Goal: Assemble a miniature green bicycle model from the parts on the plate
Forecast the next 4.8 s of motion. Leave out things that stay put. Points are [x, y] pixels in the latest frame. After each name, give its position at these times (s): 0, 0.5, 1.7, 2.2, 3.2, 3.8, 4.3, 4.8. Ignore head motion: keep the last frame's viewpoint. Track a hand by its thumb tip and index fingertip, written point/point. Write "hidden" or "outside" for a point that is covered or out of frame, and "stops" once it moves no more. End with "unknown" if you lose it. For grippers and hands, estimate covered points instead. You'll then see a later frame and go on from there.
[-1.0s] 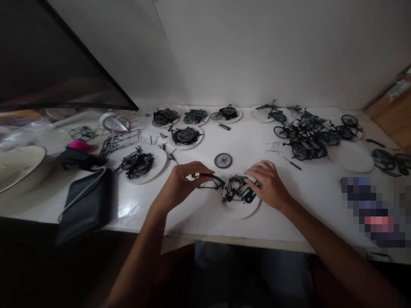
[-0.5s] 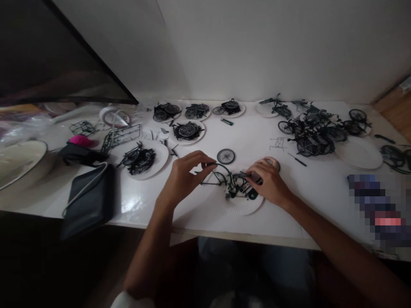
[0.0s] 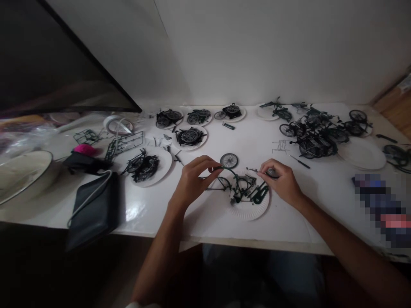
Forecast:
green miniature bicycle fork: [226, 169] [229, 170] [232, 177] [236, 179] [244, 180] [249, 187] [250, 186] [257, 192]
left hand: [221, 169]/[221, 168] [225, 172]/[227, 169] [231, 175]/[234, 174] [230, 181]/[237, 179] [242, 179]/[240, 165] [248, 185]/[253, 185] [251, 183]/[254, 185] [256, 194]/[262, 189]
right hand: [258, 175]/[263, 176] [261, 170]/[260, 170] [269, 181]/[258, 187] [270, 176]/[261, 174] [259, 186]/[255, 183] [261, 188]/[255, 189] [259, 186]/[257, 179] [263, 191]/[258, 176]

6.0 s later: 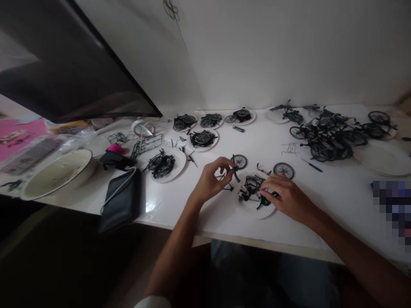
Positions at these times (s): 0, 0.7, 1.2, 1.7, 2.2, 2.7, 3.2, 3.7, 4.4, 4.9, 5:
green miniature bicycle fork: [234, 169] [236, 172] [234, 170] [235, 171] [236, 173] [235, 171] [234, 168] [232, 166] [234, 167] [245, 174] [249, 174]
left hand: [231, 172]/[234, 167] [232, 173]/[237, 169] [231, 172]/[236, 168] [231, 172]/[236, 168] [231, 172]/[236, 168] [232, 172]/[236, 167] [232, 172]/[236, 167] [229, 170]/[233, 165] [231, 169]/[234, 164] [243, 174]/[246, 168] [244, 176]/[248, 169]
right hand: [263, 192]/[260, 195] [263, 191]/[259, 191] [252, 193]/[244, 194] [252, 189]/[245, 191] [249, 187]/[242, 190] [272, 164]/[267, 163] [274, 159]/[271, 160] [270, 161]/[265, 154] [271, 160]/[263, 154] [257, 176]/[258, 165] [257, 177]/[261, 167]

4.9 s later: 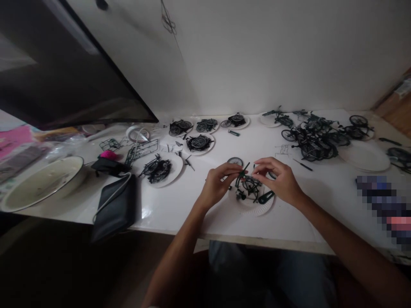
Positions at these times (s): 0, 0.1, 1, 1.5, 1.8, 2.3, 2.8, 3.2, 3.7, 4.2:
green miniature bicycle fork: [242, 174] [245, 174] [247, 175] [247, 175] [247, 175] [247, 176] [248, 180] [250, 184] [249, 179] [247, 175]
left hand: [240, 174]/[243, 169] [241, 176]/[245, 170] [244, 177]/[250, 175] [243, 177]/[247, 175] [244, 178]/[247, 175] [243, 179]/[245, 175] [246, 182]/[251, 177] [249, 186]/[253, 184] [246, 181]/[248, 178] [244, 175]/[243, 172]
right hand: [253, 176]/[254, 165] [253, 176]/[257, 166] [253, 176]/[258, 168] [253, 178]/[257, 171] [253, 178]/[256, 169] [253, 179]/[256, 171] [252, 180]/[256, 174] [253, 185]/[256, 176] [259, 171]/[258, 166] [253, 179]/[254, 173]

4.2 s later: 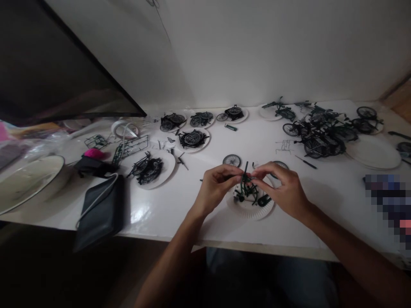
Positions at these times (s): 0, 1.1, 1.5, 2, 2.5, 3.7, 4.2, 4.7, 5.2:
green miniature bicycle fork: [245, 177] [248, 176] [248, 177] [247, 177] [248, 178] [219, 185] [223, 189] [229, 191] [231, 190]
left hand: [242, 177]/[241, 174] [248, 179]/[245, 174] [246, 179]/[246, 173] [245, 178]/[246, 173] [244, 178]/[247, 174] [220, 187]/[220, 181] [223, 190]/[223, 183] [229, 192]/[229, 186] [230, 191]/[230, 186]
right hand: [252, 182]/[253, 176] [253, 179]/[254, 176] [252, 178]/[254, 176] [254, 174]/[252, 174] [252, 179]/[250, 176] [256, 193]/[253, 203] [254, 196]/[249, 202] [252, 197]/[247, 202] [254, 195]/[245, 197]

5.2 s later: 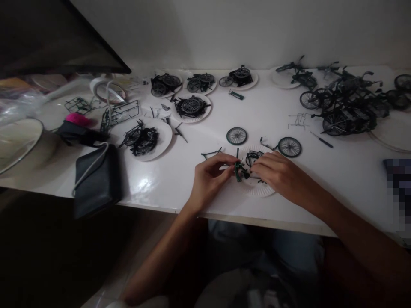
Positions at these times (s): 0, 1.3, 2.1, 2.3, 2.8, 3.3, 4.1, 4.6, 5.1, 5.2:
green miniature bicycle fork: [238, 166] [232, 164] [248, 179] [249, 178] [251, 178] [251, 177] [249, 176] [248, 174] [243, 168] [245, 171]
left hand: [237, 167]/[237, 162] [232, 166]/[231, 161] [245, 182]/[249, 178] [245, 181]/[249, 177] [247, 181]/[252, 177] [250, 179]/[250, 176] [247, 177]/[248, 174] [248, 174]/[247, 172] [240, 171]/[241, 167] [242, 173]/[244, 169]
right hand: [262, 173]/[252, 175] [257, 172]/[254, 175] [256, 178]/[261, 170] [255, 178]/[262, 171] [252, 177]/[263, 169] [253, 175]/[257, 170] [254, 174]/[255, 169] [257, 169]/[253, 164] [327, 144]/[318, 144] [325, 146]/[315, 146]

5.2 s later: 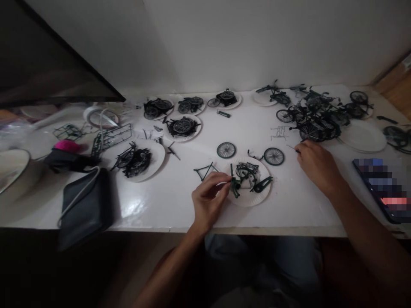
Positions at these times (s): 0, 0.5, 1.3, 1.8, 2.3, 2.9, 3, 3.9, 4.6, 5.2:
green miniature bicycle fork: [233, 181] [238, 183] [241, 184] [241, 183] [242, 183] [244, 186] [244, 187] [244, 191] [248, 192] [250, 189]
small dark screwdriver: [297, 151] [270, 177] [268, 179] [264, 179] [261, 180] [259, 181] [259, 181] [259, 189] stops
left hand: [231, 184]/[231, 180] [235, 187]/[238, 183] [237, 189]/[243, 185] [236, 187]/[241, 184] [239, 187]/[244, 181] [239, 192]/[246, 192] [240, 193]/[247, 193] [241, 192]/[247, 194] [246, 194]/[247, 193] [244, 194]/[251, 194]
right hand: [302, 153]/[295, 153] [265, 183]/[259, 181] [260, 188]/[253, 184] [257, 186]/[253, 193] [255, 188]/[252, 187] [255, 189]/[260, 199] [255, 189]/[260, 198] [255, 202]/[252, 200] [257, 197]/[255, 206] [256, 199]/[258, 206]

